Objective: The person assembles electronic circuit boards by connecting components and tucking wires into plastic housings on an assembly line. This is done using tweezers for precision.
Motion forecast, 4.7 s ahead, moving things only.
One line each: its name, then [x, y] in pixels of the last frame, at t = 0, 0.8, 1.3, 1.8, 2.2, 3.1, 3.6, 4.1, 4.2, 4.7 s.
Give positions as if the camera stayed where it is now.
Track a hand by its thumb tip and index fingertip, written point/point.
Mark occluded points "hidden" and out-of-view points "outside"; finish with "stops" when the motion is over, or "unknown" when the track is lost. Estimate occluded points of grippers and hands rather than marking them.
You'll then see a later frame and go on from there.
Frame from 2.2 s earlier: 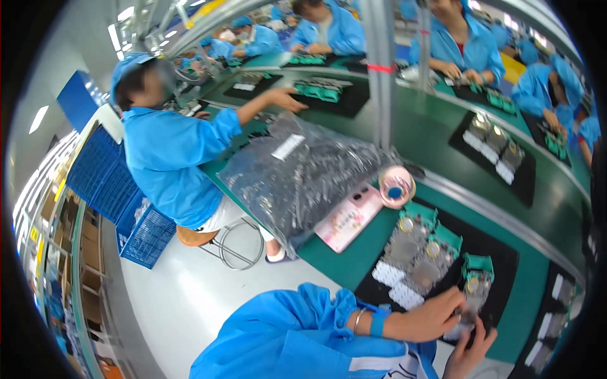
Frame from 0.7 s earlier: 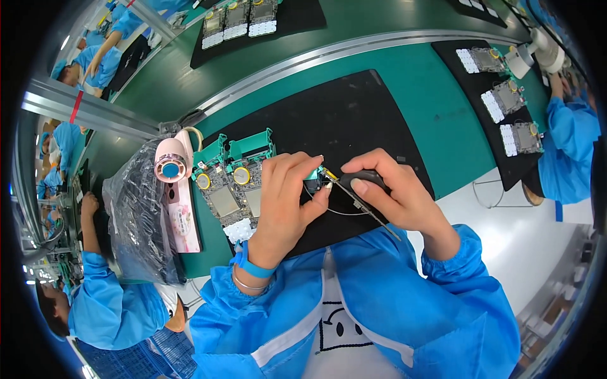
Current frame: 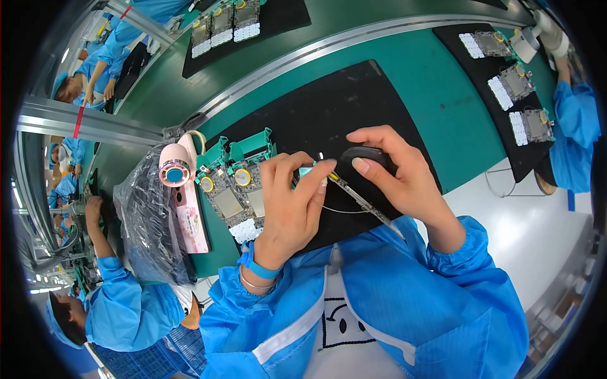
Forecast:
black tweezers: [362, 156] [363, 174] [344, 193] [360, 156] [369, 162] [372, 161] [370, 166] [378, 165] [377, 178] [363, 196]
circuit board with green housing: [351, 193] [353, 198] [333, 181] [350, 193] [348, 162] stops
left hand: [319, 184]/[325, 167] [316, 185]/[324, 172] [314, 194]/[315, 157] [329, 199]/[322, 168] [329, 201]/[323, 194] [335, 190]/[346, 209] [334, 192]/[345, 209] stops
right hand: [356, 166]/[350, 146] [358, 197]/[344, 179] [353, 212]/[344, 203] [342, 186]/[351, 183] [354, 190]/[359, 181] [355, 186]/[361, 179] [357, 192]/[362, 185] [361, 183]/[363, 176] [366, 186]/[363, 179] [356, 192]/[351, 182]

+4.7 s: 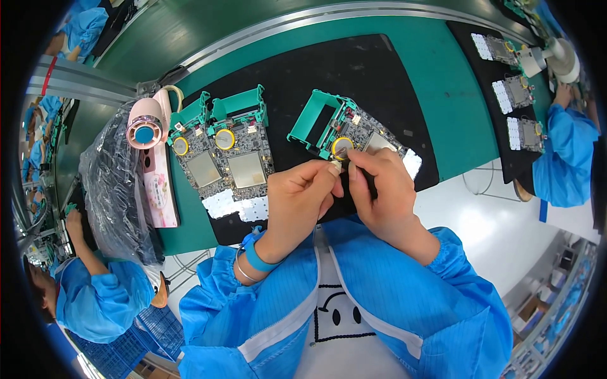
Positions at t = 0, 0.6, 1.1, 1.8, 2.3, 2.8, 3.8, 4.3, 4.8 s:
black tweezers: [362, 172] [363, 173] [386, 158] [372, 179] [409, 149] [399, 157] [379, 172] [371, 154] [363, 200]
circuit board with green housing: [353, 135] [353, 136] [350, 137] [351, 137] [345, 130] [348, 130] [350, 127] [341, 121] [335, 121]
left hand: [333, 167]/[342, 183] [331, 167]/[338, 183] [336, 165]/[342, 183] [345, 161]/[344, 183] [333, 147]/[333, 168] [347, 149]/[339, 164] [347, 152]/[340, 164] [342, 160]/[337, 162] [219, 192]/[185, 167]
right hand: [353, 168]/[352, 156] [354, 165]/[354, 154] [363, 176]/[373, 172] [363, 170]/[364, 159] [403, 152]/[405, 139] [396, 166]/[386, 163] [384, 175]/[378, 166] [361, 155]/[361, 143] [356, 206]/[359, 200]

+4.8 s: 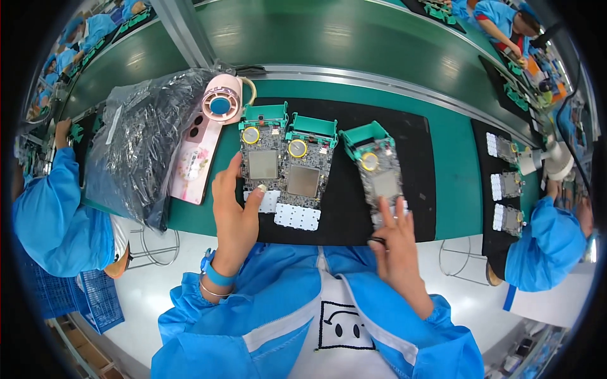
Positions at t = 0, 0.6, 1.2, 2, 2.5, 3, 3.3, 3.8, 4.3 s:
black tweezers: [377, 242] [422, 185] [435, 75] hidden hidden [495, 178] [466, 188] [391, 209] [379, 207]
circuit board with green housing: [377, 172] [364, 141] [374, 38] [352, 30] stops
circuit board with green housing: [306, 169] [306, 169] [345, 31] [322, 24] stops
circuit board with green housing: [263, 155] [263, 155] [318, 26] [294, 20] stops
black mat: [337, 172] [349, 146] [362, 49] [350, 37] [340, 42] stops
black mat: [497, 188] [497, 188] [497, 188] [491, 193] [428, 180] [365, 177] stops
circuit board with green housing: [503, 148] [503, 148] [503, 148] [497, 149] [411, 144] [351, 166] [358, 167] stops
circuit board with green housing: [507, 185] [507, 185] [507, 185] [499, 188] [449, 178] [403, 160] stops
circuit board with green housing: [508, 220] [508, 220] [508, 220] [504, 222] [486, 194] [455, 156] stops
left hand: [256, 193]/[238, 156] [288, 205]/[267, 136] [324, 71]/[294, 44] [317, 88]/[314, 57] [345, 160]/[344, 128] [326, 198]/[322, 162] [343, 205]/[341, 164] [354, 202]/[346, 196] [350, 199]/[346, 190]
right hand: [369, 246]/[375, 240] [410, 199]/[413, 197] [429, 68]/[431, 66] [493, 248]/[497, 245] [485, 233]/[493, 210] [470, 196]/[481, 170] [426, 210]/[423, 177] [378, 207]/[389, 191] [370, 202]/[375, 189]

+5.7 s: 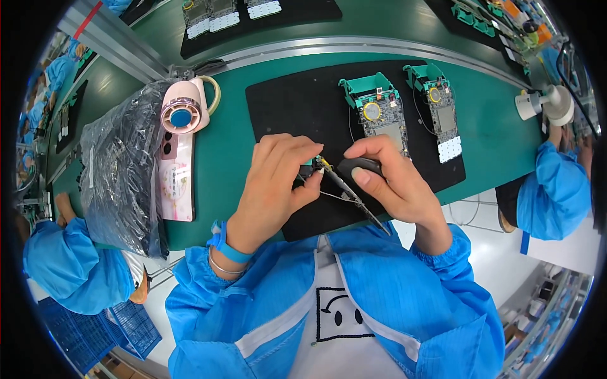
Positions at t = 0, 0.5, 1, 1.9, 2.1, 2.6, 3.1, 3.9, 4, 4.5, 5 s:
black tweezers: [358, 168] [356, 158] [352, 174] [334, 186] [351, 148] [343, 161] [344, 174] [349, 169] [353, 175] [348, 202] [345, 204]
circuit board with green housing: [343, 187] [342, 189] [342, 188] [327, 172] [334, 183] [321, 158] [323, 165] stops
left hand: [314, 176]/[319, 148] [307, 178]/[320, 160] [297, 179]/[320, 162] [296, 183]/[309, 143] [299, 182]/[308, 150] [302, 188]/[301, 164] [306, 195]/[313, 203] [311, 191]/[314, 206] stops
right hand: [360, 166]/[350, 145] [348, 167]/[346, 145] [343, 178]/[341, 160] [337, 212]/[327, 200] [330, 173]/[334, 164] [321, 191]/[329, 181] [331, 196]/[332, 191] [332, 190]/[336, 185] [339, 189]/[340, 184] [332, 194]/[336, 185] [331, 193]/[334, 185]

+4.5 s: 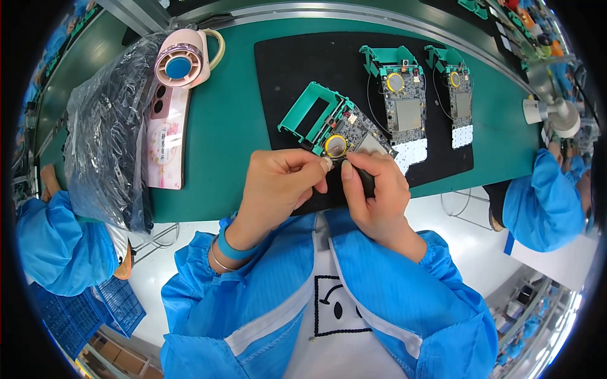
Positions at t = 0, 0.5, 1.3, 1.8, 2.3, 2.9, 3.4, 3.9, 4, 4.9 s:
black tweezers: [362, 177] [359, 178] [375, 172] [372, 173] [367, 170] [359, 168] [384, 158] stops
left hand: [324, 162]/[326, 176] [326, 162]/[325, 178] [326, 159]/[326, 173] [325, 161]/[327, 173] [323, 163]/[325, 175] [326, 164]/[328, 173] [324, 156]/[325, 172] [334, 159]/[333, 177] [334, 159]/[334, 177] [315, 140]/[306, 154]
right hand: [345, 166]/[351, 156] [342, 165]/[349, 157] [356, 157]/[365, 146] [353, 159]/[360, 151] [348, 158]/[355, 149] [342, 156]/[347, 148] [357, 176]/[365, 168] [355, 171]/[367, 171] [356, 172]/[366, 170] [378, 162]/[380, 147]

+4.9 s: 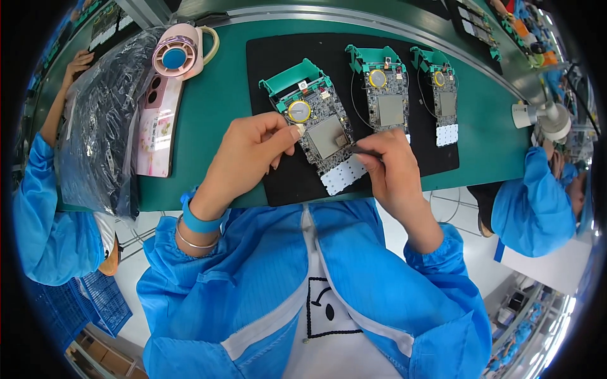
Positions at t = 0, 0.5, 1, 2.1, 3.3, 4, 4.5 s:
black tweezers: [365, 152] [345, 155] [324, 158] [404, 119] [405, 161] [416, 156] [425, 133]
circuit board with green housing: [316, 125] [316, 123] [315, 123] [303, 116] [305, 102] stops
circuit board with green housing: [385, 97] [385, 97] [385, 97] [385, 99] [371, 124] [386, 121] [397, 139]
left hand: [299, 132]/[290, 146] [310, 136]/[296, 148] [311, 136]/[297, 148] [282, 119]/[275, 129] [369, 168]/[363, 169] [363, 180]/[380, 164] [359, 132]/[397, 94]
right hand: [361, 156]/[362, 140] [345, 181]/[331, 171] [329, 164]/[328, 155] [403, 114]/[402, 111] [393, 149]/[399, 146] [396, 168]/[401, 149] [407, 136]/[406, 118]

